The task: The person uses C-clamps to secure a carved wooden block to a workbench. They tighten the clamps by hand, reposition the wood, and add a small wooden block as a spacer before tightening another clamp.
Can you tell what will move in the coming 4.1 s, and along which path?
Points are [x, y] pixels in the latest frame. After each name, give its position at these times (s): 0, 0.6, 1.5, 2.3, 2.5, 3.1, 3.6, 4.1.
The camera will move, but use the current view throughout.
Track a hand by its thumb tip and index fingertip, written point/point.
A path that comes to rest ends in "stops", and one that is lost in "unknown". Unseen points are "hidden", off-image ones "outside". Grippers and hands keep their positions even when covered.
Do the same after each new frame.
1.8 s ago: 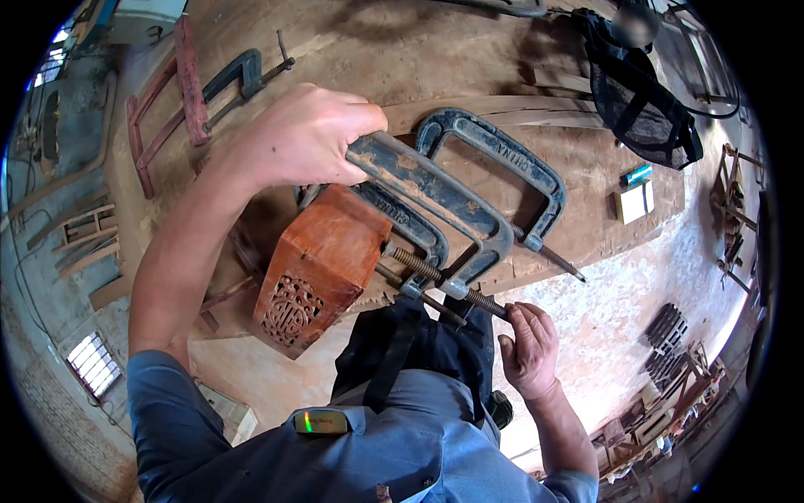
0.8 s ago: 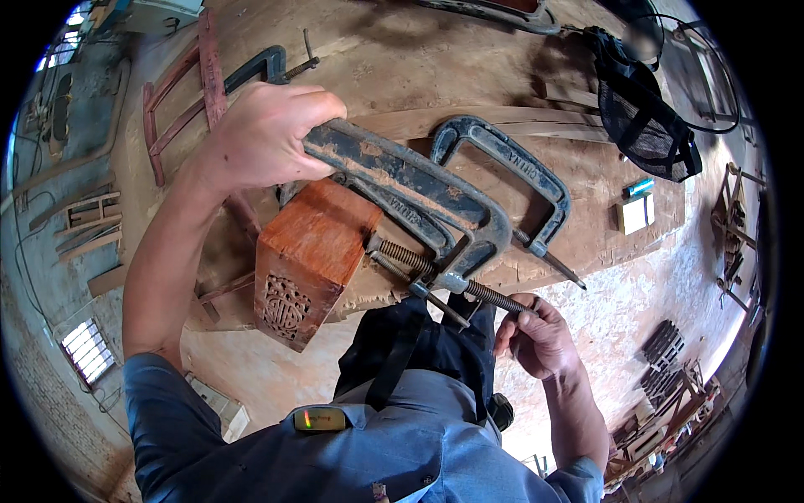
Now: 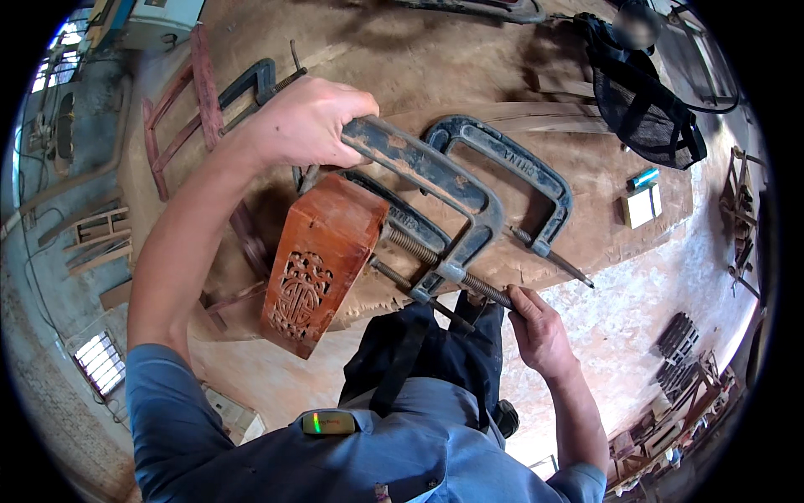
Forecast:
carved reddish wooden box: [322, 262] [322, 264] [322, 265] [320, 272] [319, 273] [309, 274] stops
large worn blue-grey C-clamp: [427, 169] [424, 175] [422, 178] [417, 185] [417, 185] [404, 180] [391, 173] [391, 176]
left hand: [350, 147]/[364, 117] [353, 153]/[366, 123] [351, 158]/[361, 132] [353, 164]/[367, 140] [351, 165]/[364, 140] [348, 172]/[360, 136] [279, 200]/[302, 189] [282, 194]/[301, 190]
right hand: [513, 315]/[510, 289] [508, 316]/[506, 293] [496, 320]/[504, 294] [475, 282]/[489, 251] [460, 238]/[449, 255] [454, 229]/[445, 271] [451, 233]/[440, 272] [445, 237]/[440, 275]

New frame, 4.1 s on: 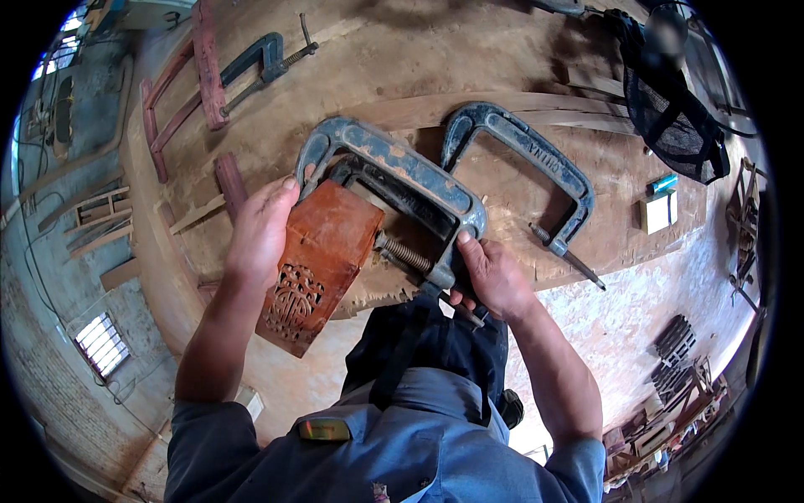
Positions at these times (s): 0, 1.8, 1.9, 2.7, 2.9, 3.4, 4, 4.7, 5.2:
left hand: [288, 179]/[309, 174] [299, 170]/[312, 174] [298, 171]/[312, 173] [302, 170]/[314, 173] [305, 170]/[318, 175] [308, 170]/[319, 175] [309, 170]/[320, 177] [309, 168]/[321, 174] [304, 165]/[317, 169]
right hand: [462, 231]/[454, 269] [493, 326]/[496, 308] [491, 327]/[494, 310] [502, 313]/[485, 326] [508, 321]/[499, 312] [493, 326]/[499, 322] [509, 297]/[499, 304] [517, 284]/[501, 303] [503, 326]/[501, 329]

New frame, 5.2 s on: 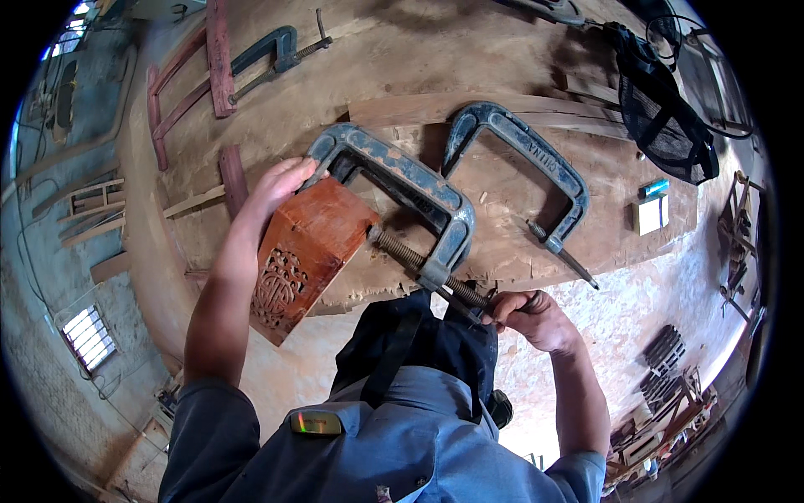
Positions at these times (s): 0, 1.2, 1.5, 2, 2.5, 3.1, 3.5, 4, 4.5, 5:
carved reddish wooden box: [310, 255] [299, 255] [291, 251] [292, 254] [293, 252] [294, 253] stops
large worn blue-grey C-clamp: [404, 167] [391, 167] [389, 174] [389, 181] [384, 180] stops
left hand: [310, 156]/[321, 162] [291, 156]/[302, 160] [285, 154]/[295, 153] [282, 157]/[292, 160] [281, 162]/[294, 160] [282, 163]/[293, 161] [283, 159]/[294, 162] stops
right hand: [500, 322]/[498, 325] [461, 308]/[471, 298] [472, 297]/[445, 307] [450, 325]/[449, 300] [460, 334]/[466, 307] [470, 322]/[453, 330] [478, 313]/[457, 336] [475, 349]/[475, 336] [463, 339]/[476, 337] [477, 325]/[472, 306]

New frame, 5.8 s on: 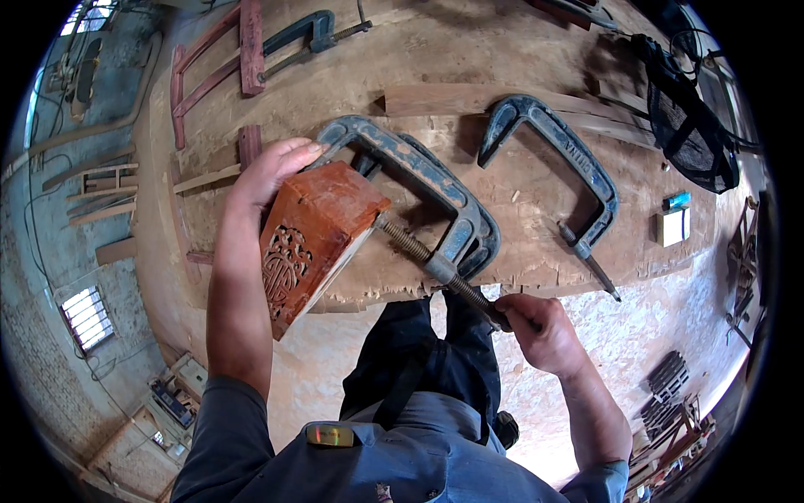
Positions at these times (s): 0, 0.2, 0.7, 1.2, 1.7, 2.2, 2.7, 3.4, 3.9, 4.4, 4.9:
large worn blue-grey C-clamp: [415, 160] [415, 161] [416, 161] [417, 162] [418, 161] [416, 159] [419, 162] [426, 168] [425, 173] stops
left hand: [315, 143]/[328, 151] [316, 143]/[326, 151] [319, 145]/[328, 155] [325, 142]/[328, 155] [330, 142]/[330, 146] stops
right hand: [513, 313]/[501, 307] [513, 313]/[501, 308] [502, 333]/[497, 291] [510, 299]/[505, 305] [507, 298]/[494, 313] [510, 306]/[487, 313] [498, 328]/[500, 300] [511, 320]/[499, 316] [491, 354]/[487, 351] [492, 357]/[481, 354] [485, 364]/[474, 352]

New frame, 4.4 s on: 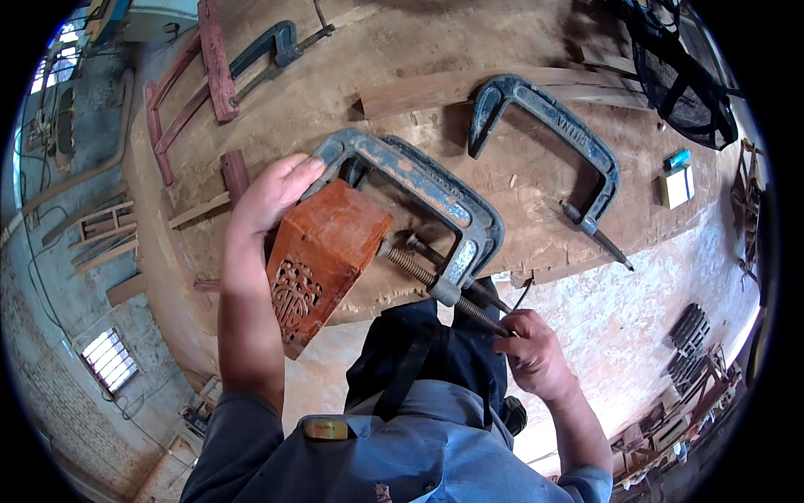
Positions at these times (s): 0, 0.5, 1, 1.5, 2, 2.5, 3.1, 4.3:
right hand: [512, 346]/[500, 345] [506, 353]/[492, 344] [501, 343]/[504, 324] [517, 301]/[497, 325] [526, 298]/[513, 308] [504, 336]/[519, 307] [514, 316]/[499, 331] [519, 318]/[511, 314]

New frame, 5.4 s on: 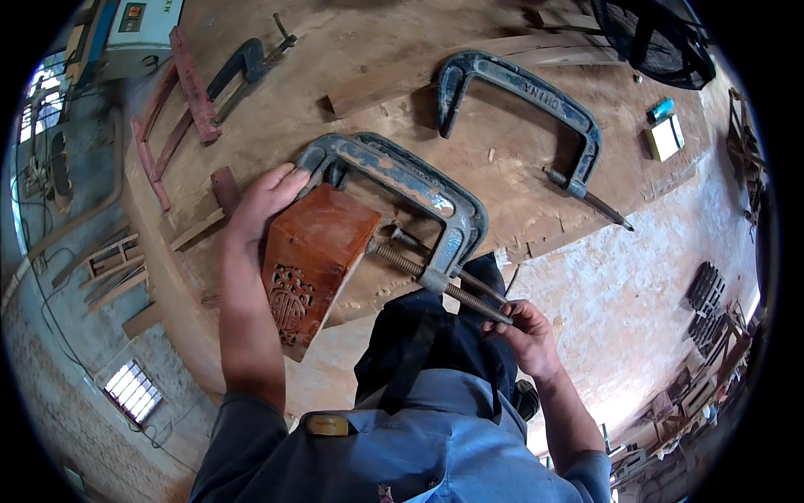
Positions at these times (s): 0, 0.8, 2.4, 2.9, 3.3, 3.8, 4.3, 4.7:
carved reddish wooden box: [315, 265] [316, 263] [318, 269] [310, 281] stops
large worn blue-grey C-clamp: [400, 176] [398, 177] [399, 179] [428, 198] stops
right hand: [497, 327]/[502, 316] [509, 316]/[496, 313] [500, 351]/[503, 330] [511, 319]/[505, 323] [513, 306]/[505, 325] [514, 294]/[508, 321] stops

